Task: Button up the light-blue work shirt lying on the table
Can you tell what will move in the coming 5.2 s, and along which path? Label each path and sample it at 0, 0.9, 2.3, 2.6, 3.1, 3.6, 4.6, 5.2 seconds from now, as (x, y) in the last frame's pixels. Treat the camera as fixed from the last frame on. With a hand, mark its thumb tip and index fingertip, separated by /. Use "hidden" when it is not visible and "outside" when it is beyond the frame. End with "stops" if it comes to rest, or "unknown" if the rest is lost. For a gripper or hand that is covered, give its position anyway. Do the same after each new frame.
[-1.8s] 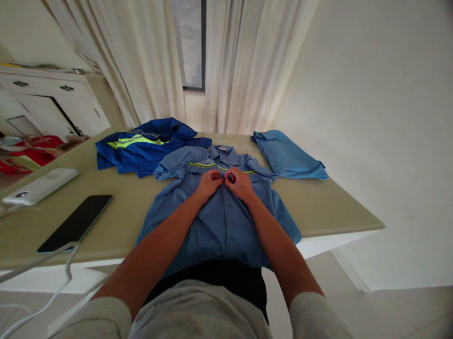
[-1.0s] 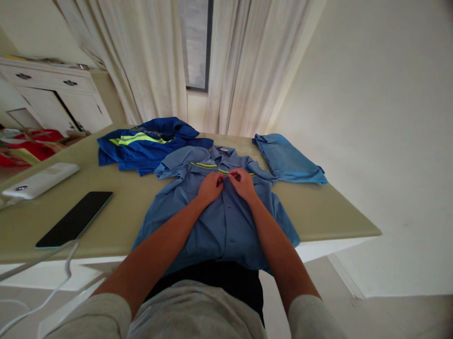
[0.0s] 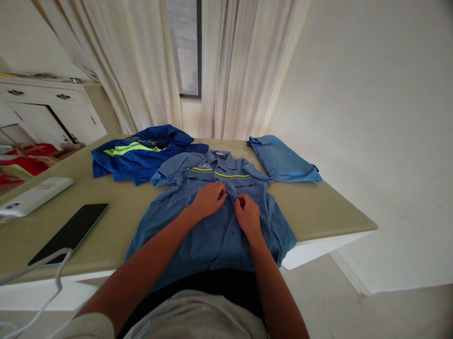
left hand: (225, 197)/(225, 196) (227, 206)/(230, 205) (228, 203)/(230, 203) (229, 204)/(230, 204) (226, 202)/(228, 203) (225, 205)/(228, 204) (227, 202)/(227, 201) (227, 201)/(227, 199)
right hand: (238, 200)/(236, 199) (235, 202)/(234, 201) (233, 201)/(233, 203) (233, 200)/(233, 203) (233, 203)/(230, 204) (232, 205)/(231, 205) (230, 207)/(229, 207) (230, 203)/(229, 205)

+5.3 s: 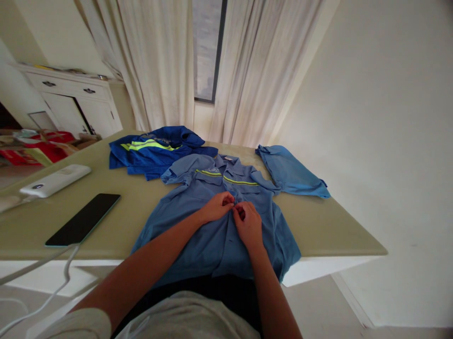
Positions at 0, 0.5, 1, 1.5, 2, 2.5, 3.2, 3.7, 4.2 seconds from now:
right hand: (236, 208)/(235, 210) (235, 210)/(233, 208) (238, 209)/(236, 209) (239, 209)/(236, 209) (241, 210)/(238, 209) (236, 211)/(235, 212) (235, 211)/(234, 212) (238, 206)/(237, 208) (242, 200)/(239, 203)

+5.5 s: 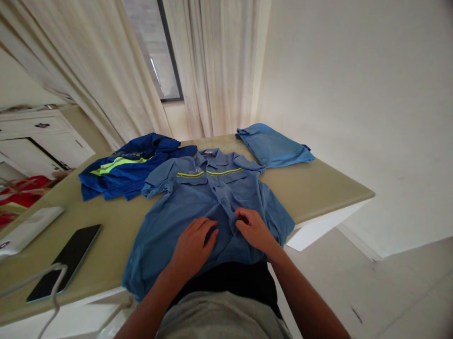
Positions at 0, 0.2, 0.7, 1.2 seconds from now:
left hand: (216, 231)/(219, 225) (227, 232)/(232, 228) (228, 227)/(232, 226) (229, 229)/(233, 222)
right hand: (238, 222)/(236, 225) (239, 219)/(235, 220) (238, 221)/(231, 210) (235, 224)/(230, 216)

